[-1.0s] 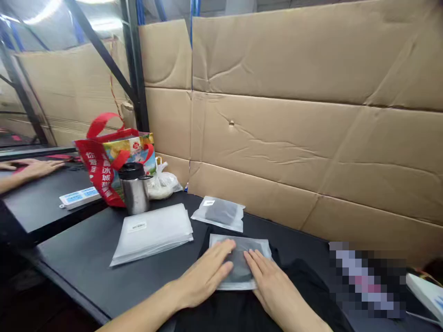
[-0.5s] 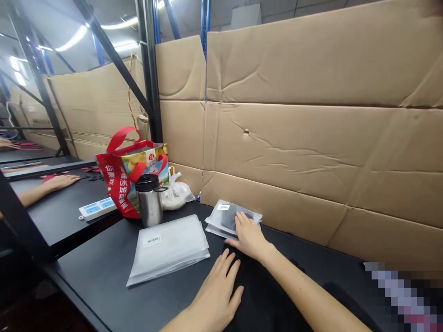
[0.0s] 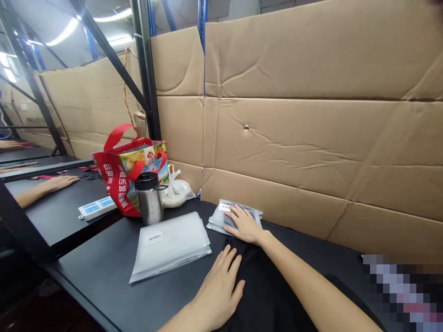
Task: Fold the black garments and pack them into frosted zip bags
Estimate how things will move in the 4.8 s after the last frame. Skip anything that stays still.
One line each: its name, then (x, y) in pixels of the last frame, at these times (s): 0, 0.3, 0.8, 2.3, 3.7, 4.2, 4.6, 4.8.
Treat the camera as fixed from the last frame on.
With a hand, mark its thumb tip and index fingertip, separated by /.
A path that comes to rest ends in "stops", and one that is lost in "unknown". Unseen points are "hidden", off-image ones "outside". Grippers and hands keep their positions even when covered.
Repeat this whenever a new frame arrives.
black garment: (267, 297) (271, 313) (282, 323) (290, 316) (269, 287) (279, 290) (281, 293) (284, 294)
left hand: (241, 283)/(243, 257) (231, 251)/(236, 239) (226, 249)/(231, 253) unknown
right hand: (224, 227)/(223, 213) (266, 229)/(261, 223) (303, 260)/(294, 259) outside (283, 286)/(288, 279) (311, 290)/(322, 281) (313, 276)/(316, 275) (318, 284)/(320, 289)

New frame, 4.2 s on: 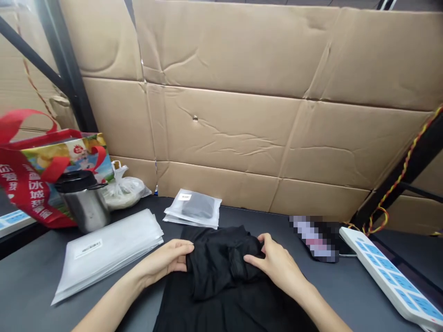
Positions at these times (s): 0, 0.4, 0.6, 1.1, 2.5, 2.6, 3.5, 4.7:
black garment: (223, 261) (223, 263) (226, 263) (225, 263) (220, 261) (221, 257) (227, 277) (236, 255)
frosted zip bag: (107, 251) (107, 251) (107, 251) (107, 251) (156, 225) (190, 225) (205, 249) (234, 252)
left hand: (197, 247)/(196, 255) (197, 247)/(197, 256) (199, 250)/(199, 257) (212, 257)/(207, 266) (153, 240)/(148, 245) (184, 240)/(182, 248) (218, 255)/(216, 262) (233, 262)/(238, 241)
right hand: (248, 254)/(258, 245) (248, 242)/(253, 241) (253, 247)/(256, 251) (246, 244)/(240, 237) (227, 285)/(211, 257) (235, 264)/(223, 245) (254, 300)/(219, 280) (229, 270)/(224, 242)

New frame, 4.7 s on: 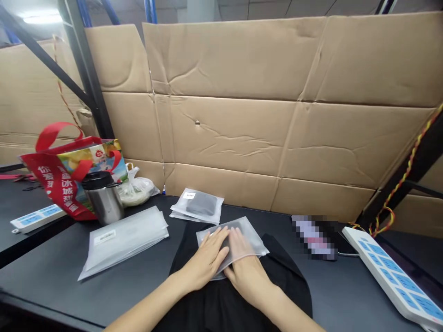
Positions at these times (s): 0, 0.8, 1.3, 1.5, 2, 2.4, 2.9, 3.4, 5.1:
black garment: (232, 247) (229, 244) (232, 243) (229, 246) (228, 248) (228, 243) (214, 182) (195, 196) hidden
frosted zip bag: (230, 244) (227, 245) (230, 244) (229, 246) (227, 247) (228, 244) (213, 183) (197, 197) (198, 197)
black garment: (225, 304) (225, 304) (225, 304) (225, 304) (225, 304) (225, 304) (225, 304) (225, 304) (231, 278)
left hand: (229, 253)/(235, 235) (260, 254)/(259, 255) (218, 268)/(221, 273) (195, 272)/(199, 282) (207, 281)/(224, 257) (212, 277)/(222, 245) (203, 308)/(217, 268) (203, 299)/(216, 266) (190, 272)/(202, 257)
right hand: (226, 261)/(222, 235) (268, 251)/(260, 251) (271, 257)/(254, 246) (269, 261)/(249, 250) (263, 264)/(234, 243) (253, 252)/(233, 238) (227, 195)/(217, 183) (198, 211)/(200, 195) (270, 244)/(265, 246)

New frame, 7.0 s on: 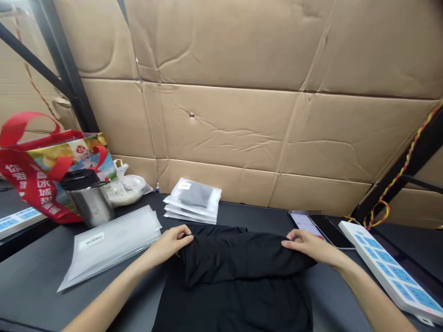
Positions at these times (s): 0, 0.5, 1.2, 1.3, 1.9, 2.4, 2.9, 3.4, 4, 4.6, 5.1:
black garment: (237, 257) (208, 258) (226, 257) (226, 256) (212, 260) (211, 262) (270, 234) (231, 278) (227, 242) (227, 245) (219, 249)
frosted zip bag: (111, 243) (111, 243) (111, 243) (111, 243) (111, 243) (128, 232) (218, 251) (214, 249) (224, 240) (224, 247) (217, 251)
left hand: (195, 235)/(190, 241) (194, 236)/(192, 242) (201, 246)/(202, 251) (202, 246)/(202, 252) (170, 238)/(170, 237) (146, 234)/(142, 239) (231, 272)/(231, 279) (230, 257)/(227, 266) (234, 256)/(235, 264) (219, 275)/(235, 260) (250, 259)/(255, 260)
right hand: (282, 238)/(287, 243) (221, 245)/(217, 241) (255, 237)/(263, 241) (252, 234)/(255, 233) (217, 298)/(209, 252) (210, 293)/(207, 252) (281, 229)/(271, 226) (274, 307)/(229, 286) (221, 255)/(208, 245) (269, 255)/(253, 249) (260, 256)/(251, 248)

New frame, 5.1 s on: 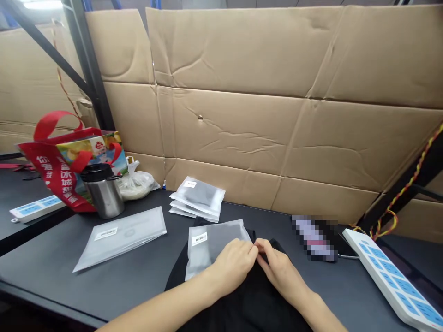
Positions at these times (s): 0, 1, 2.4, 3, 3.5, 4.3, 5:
black garment: (220, 245) (238, 234) hidden hidden hidden hidden hidden
frosted zip bag: (218, 246) (236, 232) (244, 212) stops
black garment: (246, 302) (246, 302) (227, 285) (225, 281) (223, 278) (233, 256) (217, 255)
left hand: (250, 257)/(254, 259) (203, 269)/(207, 238) (185, 247)/(192, 246) (185, 257)/(197, 253) (156, 312)/(168, 311) (191, 237)/(188, 239) (205, 238)/(197, 243)
right hand: (259, 255)/(251, 246) (269, 243)/(247, 226) (264, 243)/(262, 245) (269, 258)/(263, 257) (283, 319)/(277, 320) (281, 251)/(293, 258) (232, 242)/(235, 251)

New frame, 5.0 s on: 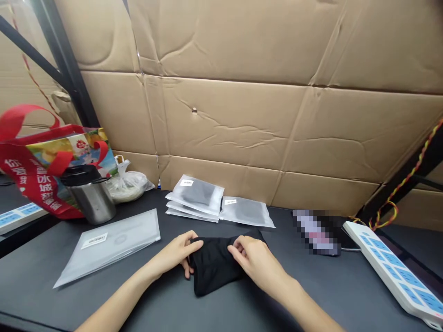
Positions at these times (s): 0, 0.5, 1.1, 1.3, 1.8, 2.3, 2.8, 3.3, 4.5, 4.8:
black garment: (220, 262) (232, 260) (226, 263) (224, 260) (255, 229) (229, 269) (221, 249) (216, 247) (243, 249) (235, 247)
frosted zip bag: (111, 244) (111, 244) (111, 244) (120, 237) (188, 269) (207, 250) (213, 246) (211, 251) (243, 251) (237, 248)
left hand: (205, 241)/(197, 247) (206, 246)/(203, 252) (191, 246)/(192, 241) (132, 249)/(133, 246) (213, 267)/(207, 274) (224, 254)/(225, 259) (226, 259)/(230, 267) (230, 256)/(233, 264) (242, 269)/(251, 247) (262, 269)/(257, 254)
right hand: (235, 245)/(238, 253) (256, 239)/(268, 246) (236, 297)/(220, 253) (235, 284)/(219, 250) (263, 226)/(256, 221) (243, 283)/(223, 271) (228, 274)/(211, 255) (218, 273)/(207, 277) (280, 249)/(263, 245) (278, 260)/(265, 255)

